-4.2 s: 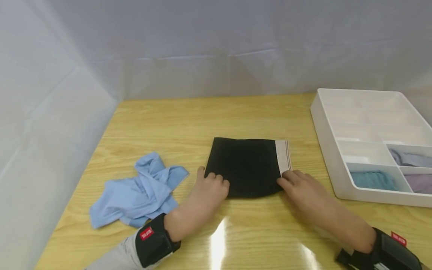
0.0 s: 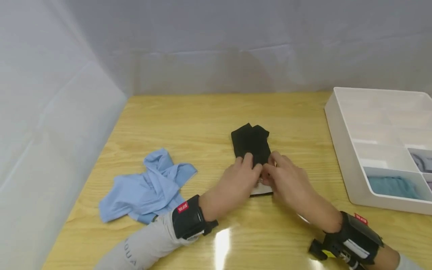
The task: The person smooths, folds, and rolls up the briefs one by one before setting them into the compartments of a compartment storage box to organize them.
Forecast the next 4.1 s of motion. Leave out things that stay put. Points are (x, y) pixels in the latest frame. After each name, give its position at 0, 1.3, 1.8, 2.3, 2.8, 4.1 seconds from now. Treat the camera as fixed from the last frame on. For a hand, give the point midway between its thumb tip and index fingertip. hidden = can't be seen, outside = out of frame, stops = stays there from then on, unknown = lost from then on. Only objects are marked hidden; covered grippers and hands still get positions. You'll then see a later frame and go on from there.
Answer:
black briefs with white waistband: (252, 156) (259, 179) (259, 174) (258, 176) (256, 180) (262, 204)
left hand: (251, 177) (248, 207) (249, 189) (248, 195) (247, 208) (255, 206)
right hand: (259, 178) (260, 203) (261, 194) (266, 198) (264, 209) (260, 200)

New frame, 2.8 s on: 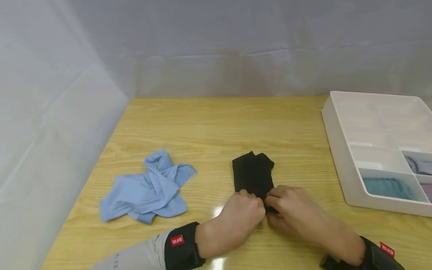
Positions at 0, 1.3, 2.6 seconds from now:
black briefs with white waistband: (254, 181) (260, 204) (260, 212)
left hand: (245, 208) (253, 206) (250, 216)
right hand: (262, 209) (258, 201) (252, 206)

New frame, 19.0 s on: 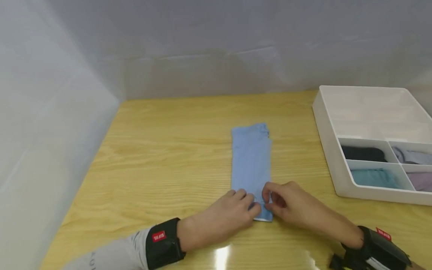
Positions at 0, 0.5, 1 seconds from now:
left hand: (245, 211) (235, 213) (240, 197)

